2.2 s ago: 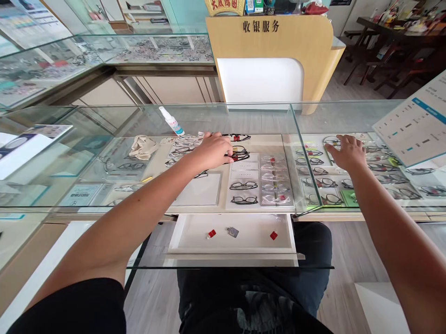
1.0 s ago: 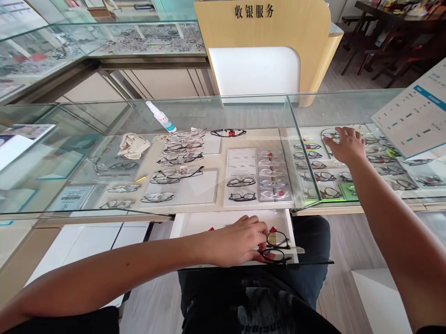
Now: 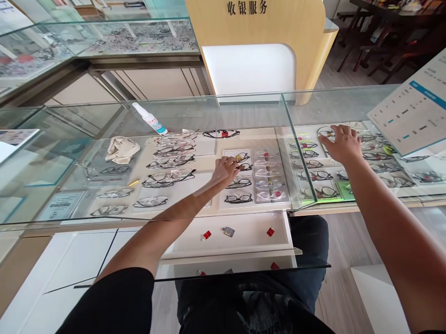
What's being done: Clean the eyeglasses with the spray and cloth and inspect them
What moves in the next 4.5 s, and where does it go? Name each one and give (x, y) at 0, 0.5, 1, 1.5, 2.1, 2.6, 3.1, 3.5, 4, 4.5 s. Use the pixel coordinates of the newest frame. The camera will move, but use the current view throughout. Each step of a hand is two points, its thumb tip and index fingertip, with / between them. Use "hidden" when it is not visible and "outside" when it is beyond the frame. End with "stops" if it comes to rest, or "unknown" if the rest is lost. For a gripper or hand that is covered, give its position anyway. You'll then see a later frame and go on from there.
two black round eyeglasses: (242, 161) (245, 151) (242, 164) (242, 166) (242, 166) (241, 165) (239, 164) (242, 165) stops
left hand: (238, 170)/(239, 168) (246, 157)/(243, 159) (238, 170)/(238, 172) (240, 174)/(239, 175) (240, 173)/(238, 174) (240, 173)/(236, 172) (229, 161)/(232, 157) (234, 160)/(238, 161) (234, 164)/(240, 164) (238, 172)/(237, 175)

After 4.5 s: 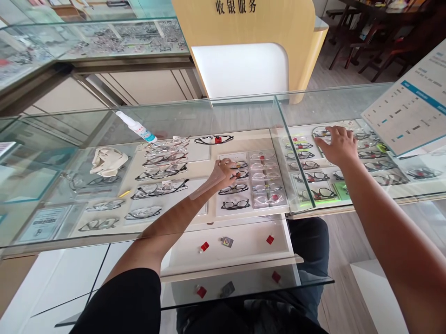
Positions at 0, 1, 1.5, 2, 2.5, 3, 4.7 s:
black eyeglasses with red tag: (215, 140) (215, 140) (215, 140) (215, 140) (220, 139) (249, 213) (238, 157)
left hand: (235, 177)/(233, 180) (234, 172)/(235, 172) (235, 172)/(236, 171) (245, 232)/(240, 238) (212, 150)/(218, 153) (238, 219)/(248, 214) (244, 166)/(242, 163)

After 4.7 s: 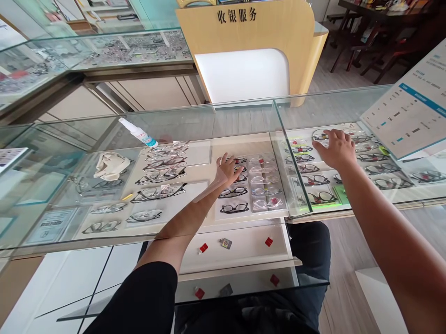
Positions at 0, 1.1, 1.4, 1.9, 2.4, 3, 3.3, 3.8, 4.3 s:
two thin dark-framed eyeglasses: (160, 186) (160, 186) (160, 186) (164, 188) (154, 295) (184, 209) (181, 212) (187, 206) (183, 203)
left hand: (243, 169)/(242, 166) (81, 199)/(66, 197) (73, 187)/(40, 193) (71, 185)/(44, 192) (71, 189)/(44, 195) (70, 190)/(43, 196) stops
right hand: (313, 140)/(323, 132) (218, 172)/(220, 172) (168, 195)/(172, 187) (177, 188)/(181, 190) (178, 298)/(175, 303) (190, 210)/(193, 209) (187, 215)/(191, 213) (183, 210)/(192, 206) (177, 224)/(181, 222)

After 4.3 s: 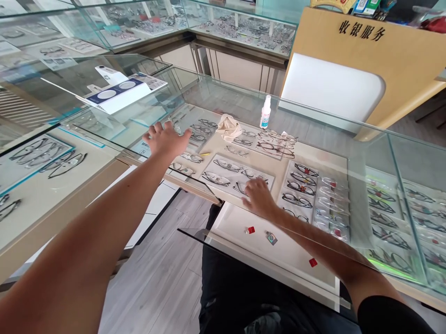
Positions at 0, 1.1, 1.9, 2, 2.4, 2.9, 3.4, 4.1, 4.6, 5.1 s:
bunch of brown and metal eyeglasses: (276, 147) (269, 152) (265, 231) (265, 214) (255, 171) (260, 157) (262, 154) (261, 154) (265, 157) (265, 157)
right hand: (242, 198)/(244, 197) (275, 156)/(276, 159) (268, 232)/(270, 234) (269, 213)/(269, 217) (262, 174)/(257, 177) (264, 161)/(261, 165) (268, 158)/(263, 160) (268, 155)/(263, 157) (232, 198)/(232, 202) (253, 265)/(257, 260)

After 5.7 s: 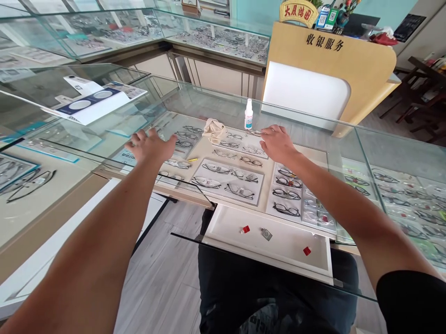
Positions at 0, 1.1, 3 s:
thin metal eyeglasses with white tag: (259, 134) (252, 201) (255, 139)
right hand: (261, 141)/(259, 140) (240, 221)/(245, 199) (221, 178)/(227, 188)

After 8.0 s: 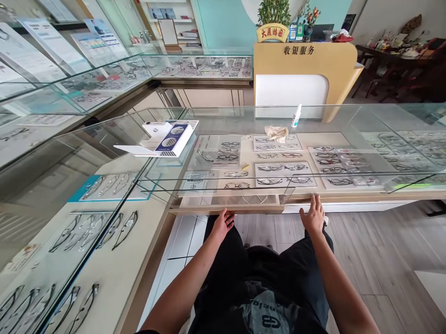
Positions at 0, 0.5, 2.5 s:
white drawer with papers: (227, 205) (227, 213) (234, 219)
left hand: (226, 208)/(228, 212) (226, 229)/(225, 228) (269, 176)/(266, 178)
right hand: (302, 207)/(313, 194) (305, 206)/(310, 196) (322, 149)/(327, 144)

